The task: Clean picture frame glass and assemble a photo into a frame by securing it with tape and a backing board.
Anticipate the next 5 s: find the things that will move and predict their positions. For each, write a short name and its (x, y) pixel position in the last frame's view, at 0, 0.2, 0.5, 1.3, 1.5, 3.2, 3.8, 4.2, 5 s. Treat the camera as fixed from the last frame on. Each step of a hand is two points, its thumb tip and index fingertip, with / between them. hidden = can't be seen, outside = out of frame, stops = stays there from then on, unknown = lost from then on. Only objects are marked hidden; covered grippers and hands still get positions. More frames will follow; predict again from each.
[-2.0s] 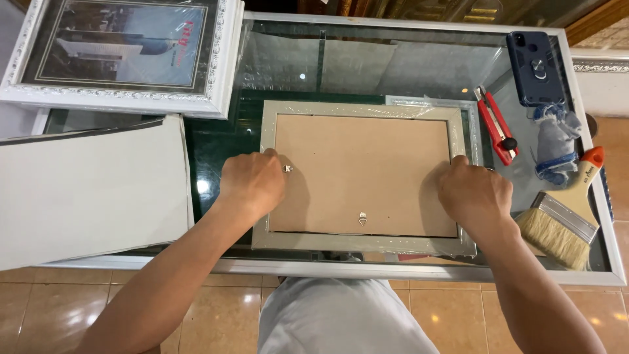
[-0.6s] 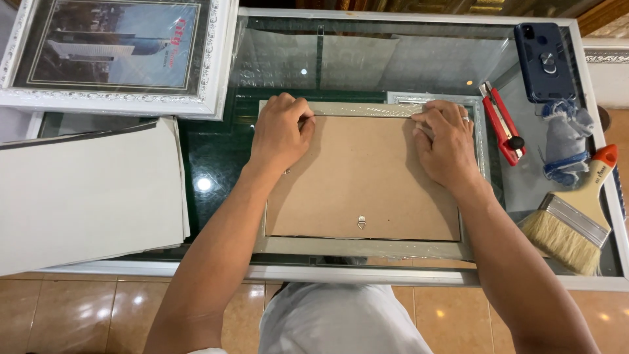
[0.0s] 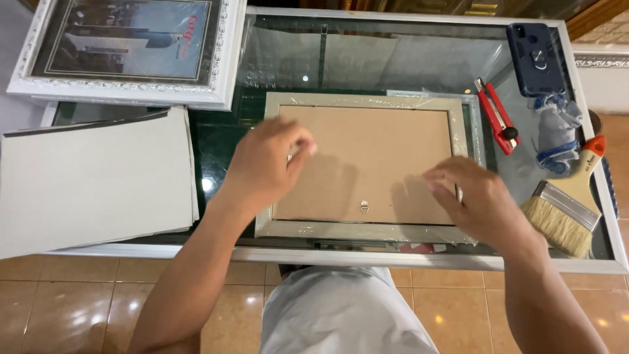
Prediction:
picture frame with grey-beige border and brown backing board: (365, 165) (365, 165) (365, 165) (365, 165) (361, 172) (479, 216) (474, 281) (472, 315) (445, 160)
left hand: (311, 150)/(304, 147) (307, 218)/(301, 216) (301, 230)/(298, 227) (288, 204)/(272, 193) (279, 187)/(250, 171) (343, 94)/(335, 75) (365, 118)/(353, 81) (366, 118)/(352, 82) (360, 118)/(346, 82)
right hand: (432, 187)/(430, 178) (424, 226)/(422, 218) (421, 232)/(424, 228) (449, 210)/(456, 198) (459, 190)/(472, 177) (606, 313)/(578, 281) unknown

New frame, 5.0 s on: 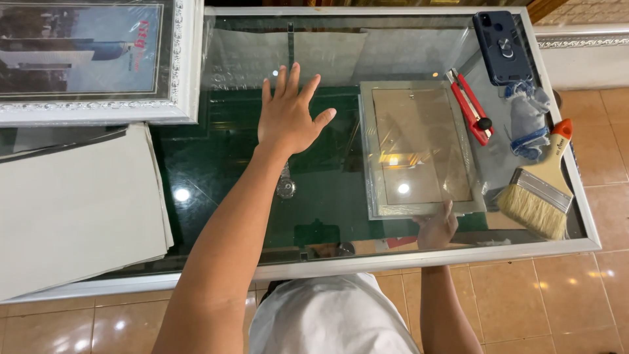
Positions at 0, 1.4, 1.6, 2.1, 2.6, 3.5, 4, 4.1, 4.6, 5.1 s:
white ornate picture frame with city print and brown backing board: (69, 51) (71, 48) (75, 49) (69, 51) (300, 116) (352, 143) (350, 147) (350, 144) (351, 148) (353, 154)
left hand: (333, 112)/(315, 76) (33, 95)/(13, 112) (34, 99)/(25, 108) (22, 98)/(10, 104) (250, 184)/(239, 171) (236, 155)/(242, 131) (261, 163)/(249, 120) (260, 159)/(249, 117) (231, 156)/(255, 123) (240, 158)/(259, 137)
right hand: (451, 200)/(434, 195) (379, 164)/(397, 121) (378, 164)/(396, 122) (377, 165)/(396, 124) (460, 96)/(412, 98) (482, 144)/(457, 123) (448, 141)/(434, 123) (450, 144)/(435, 119) (465, 155)/(435, 123) (447, 157)/(433, 131)

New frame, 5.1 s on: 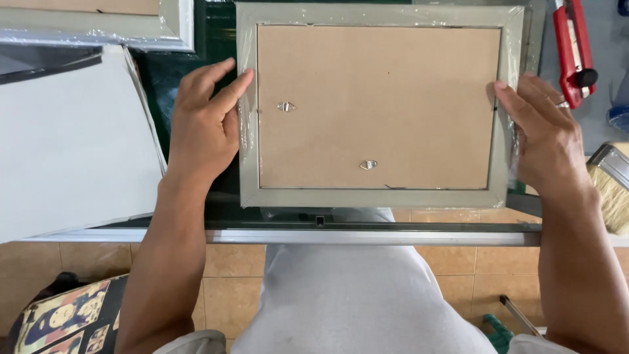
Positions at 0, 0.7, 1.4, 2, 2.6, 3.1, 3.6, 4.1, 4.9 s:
red utility knife: (573, 51) (573, 51) (573, 51) (573, 51) (579, 25) (439, 56) (286, 48) (282, 203) (292, 28)
left hand: (231, 98)/(253, 72) (241, 145)/(219, 97) (309, 211)/(237, 129) (307, 217)/(233, 129) (307, 223)/(233, 128) (303, 222)/(236, 130) (300, 215)/(226, 126) (297, 218)/(226, 126) (302, 209)/(233, 124)
right hand: (503, 118)/(495, 81) (520, 143)/(517, 107) (464, 179)/(504, 140) (464, 181)/(515, 134) (553, 92)/(584, 32) (446, 95)/(449, 36) (299, 67)/(282, 29) (307, 217)/(280, 172) (332, 43)/(303, 19)

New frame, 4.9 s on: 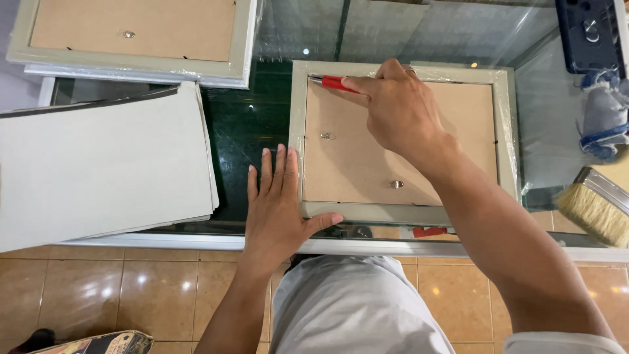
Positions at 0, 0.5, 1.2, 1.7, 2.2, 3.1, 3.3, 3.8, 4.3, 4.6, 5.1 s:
red utility knife: (342, 85) (487, 93) (517, 129) (536, 220) (378, 149) (342, 204) (362, 200) (506, 198) (483, 143) (355, 102) (340, 164)
right hand: (370, 96)/(349, 79) (526, 107)/(501, 92) (530, 146)/(524, 123) (555, 235)/(543, 206) (399, 160)/(379, 133) (355, 221)/(331, 193) (388, 207)/(353, 188) (539, 198)/(503, 192) (500, 157)/(489, 127) (372, 115)/(355, 90) (361, 171)/(343, 146)

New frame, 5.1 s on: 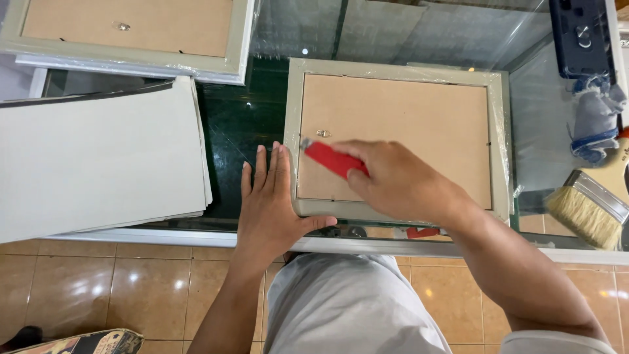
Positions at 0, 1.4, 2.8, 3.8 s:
red utility knife: (336, 161) (535, 98) (377, 133) (361, 196)
right hand: (357, 169)/(339, 144) (562, 110)/(539, 97) (397, 142)/(379, 119) (379, 199)/(358, 187)

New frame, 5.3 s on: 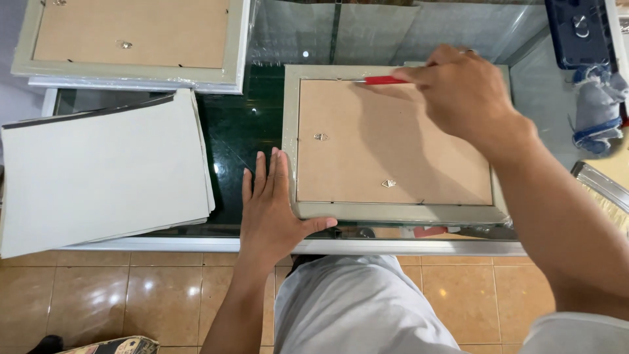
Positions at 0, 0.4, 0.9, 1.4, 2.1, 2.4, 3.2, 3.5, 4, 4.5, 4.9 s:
red utility knife: (388, 80) (552, 85) (548, 106) (547, 111) stops
left hand: (338, 227)/(277, 152) (339, 225)/(278, 151) (303, 169)/(281, 136) (336, 78)/(332, 73) (336, 84)/(333, 82) stops
right hand: (424, 83)/(399, 72) (602, 101)/(576, 87) (533, 135)/(545, 113) (452, 80)/(457, 65) (448, 88)/(449, 83) (446, 89)/(449, 83) (445, 89)/(450, 83) (442, 90)/(448, 86) (445, 89)/(451, 82) stops

